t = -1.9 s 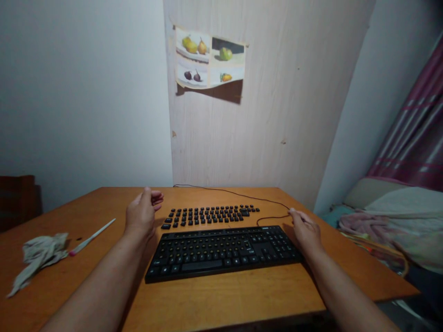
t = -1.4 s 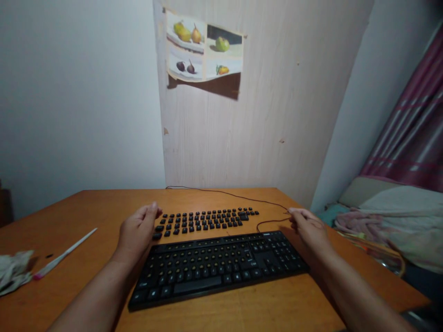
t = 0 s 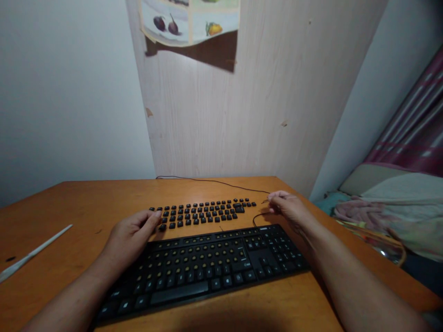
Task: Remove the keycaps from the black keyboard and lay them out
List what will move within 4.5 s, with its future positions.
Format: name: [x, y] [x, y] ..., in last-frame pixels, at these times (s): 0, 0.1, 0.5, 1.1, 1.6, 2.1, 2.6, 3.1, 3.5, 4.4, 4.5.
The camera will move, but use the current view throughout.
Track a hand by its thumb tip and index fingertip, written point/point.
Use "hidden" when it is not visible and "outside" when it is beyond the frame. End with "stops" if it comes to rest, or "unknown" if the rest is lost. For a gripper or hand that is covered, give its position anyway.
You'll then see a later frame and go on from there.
wire keycap puller: [271, 198] [272, 198] [277, 199] [270, 204] [274, 203] [279, 201] [283, 200] [280, 197] stops
left hand: [163, 217]/[161, 226] [164, 218]/[162, 228] [170, 224]/[168, 234] [182, 261]/[188, 235] [181, 259]/[188, 236] [183, 257]/[188, 237] [182, 255]/[188, 236] [181, 247]/[186, 233] [175, 234]/[180, 230] [156, 211]/[157, 226] [156, 211]/[157, 225]
right hand: [269, 198]/[272, 200] [269, 197]/[271, 201] [272, 195]/[275, 201] [267, 205]/[267, 206] [272, 207]/[275, 211] [274, 207]/[281, 212] [276, 202]/[278, 203] [273, 196]/[273, 202] [266, 201]/[272, 205] stops

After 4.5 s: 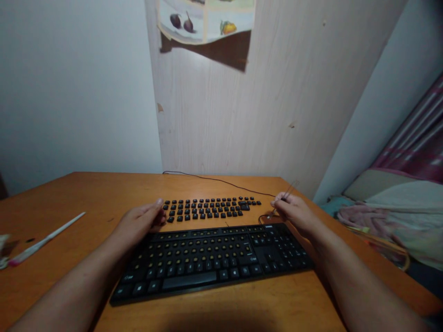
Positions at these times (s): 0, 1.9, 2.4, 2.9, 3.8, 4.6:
left hand: [166, 203]/[166, 217] [145, 232]/[153, 230] [146, 231]/[151, 226] [149, 222]/[146, 222] [165, 216]/[158, 223] [171, 221]/[165, 228]
right hand: [272, 202]/[277, 205] [273, 204]/[277, 210] [273, 203]/[278, 211] [273, 201]/[278, 206] [274, 198]/[278, 201] [276, 190]/[276, 194]

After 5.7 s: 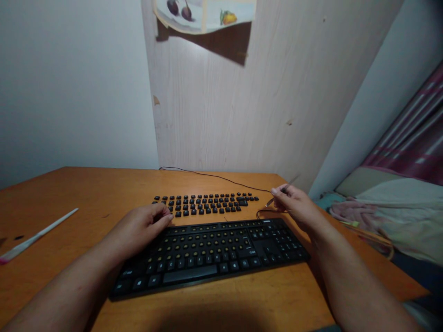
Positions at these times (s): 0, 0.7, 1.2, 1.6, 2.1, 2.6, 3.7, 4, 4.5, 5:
wire keycap puller: [282, 191] [276, 196] [277, 195] [275, 199] [273, 203] [279, 199] [270, 208] [274, 209] [271, 212] [266, 217]
left hand: [172, 218]/[167, 224] [175, 221]/[172, 226] [176, 223]/[172, 229] [177, 224]/[174, 228] [177, 224]/[174, 228] [191, 228]/[190, 225] [247, 286]/[241, 224] [250, 289]/[240, 228] stops
right hand: [274, 190]/[277, 196] [267, 197]/[271, 201] [268, 198]/[270, 201] [268, 204]/[269, 206] [267, 209]/[267, 210] [272, 203]/[272, 205] [264, 218]/[262, 216] [267, 221]/[263, 217] [263, 222]/[261, 219] [259, 228]/[257, 224]

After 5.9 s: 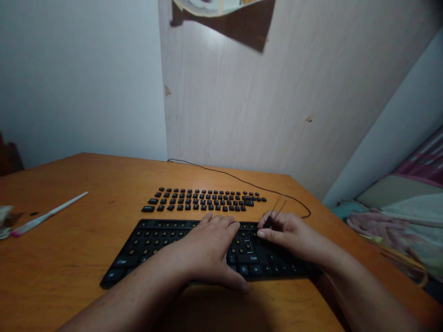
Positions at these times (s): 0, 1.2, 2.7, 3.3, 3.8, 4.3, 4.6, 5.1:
wire keycap puller: [269, 221] [268, 218] [272, 221] [277, 229] [279, 227] [281, 225] [282, 224] [284, 216]
right hand: [259, 234]/[259, 231] [256, 221]/[263, 224] [258, 229]/[262, 231] [261, 229]/[268, 231] unknown

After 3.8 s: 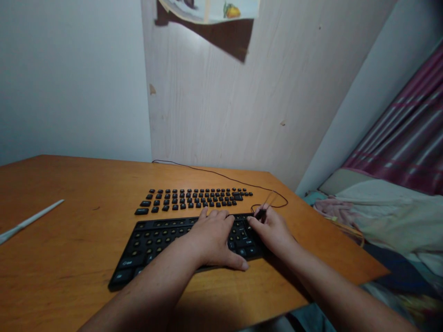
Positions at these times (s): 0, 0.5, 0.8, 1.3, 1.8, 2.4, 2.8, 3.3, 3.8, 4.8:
wire keycap puller: [267, 215] [268, 213] [269, 213] [271, 205] [261, 218] [260, 204] [257, 207] [256, 214] [264, 208] [256, 195]
small black keycap: hidden hidden hidden hidden hidden [243, 211] [239, 212] [238, 213] [247, 207] [247, 196]
left hand: [249, 271]/[236, 222] [249, 272]/[236, 223] [249, 271]/[236, 224] [249, 273]/[237, 223] [253, 264]/[237, 224] [243, 216]/[245, 210] [239, 212]/[240, 209] [237, 213]/[238, 212] [235, 216]/[236, 211] [226, 208]/[226, 207]

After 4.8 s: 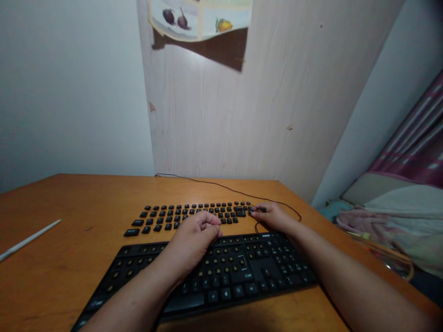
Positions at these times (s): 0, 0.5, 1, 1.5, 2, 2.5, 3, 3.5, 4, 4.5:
wire keycap puller: [262, 209] [260, 210] [259, 210] [258, 210] [259, 210] [277, 192] [278, 210] [274, 229] [273, 231] [269, 235]
left hand: [220, 230]/[221, 228] [220, 230]/[222, 229] [220, 230]/[222, 229] [220, 231]/[222, 230] [220, 230]/[221, 231] [222, 231]/[222, 232] [229, 239]/[229, 240] [232, 245]/[232, 245] stops
right hand: [253, 215]/[251, 214] [252, 216]/[250, 214] [252, 215]/[250, 215] [251, 215]/[249, 213] [251, 215]/[250, 214] [273, 194]/[269, 201] [269, 218]/[261, 217] [271, 244]/[261, 244] [269, 247]/[258, 247] [263, 249]/[257, 251]

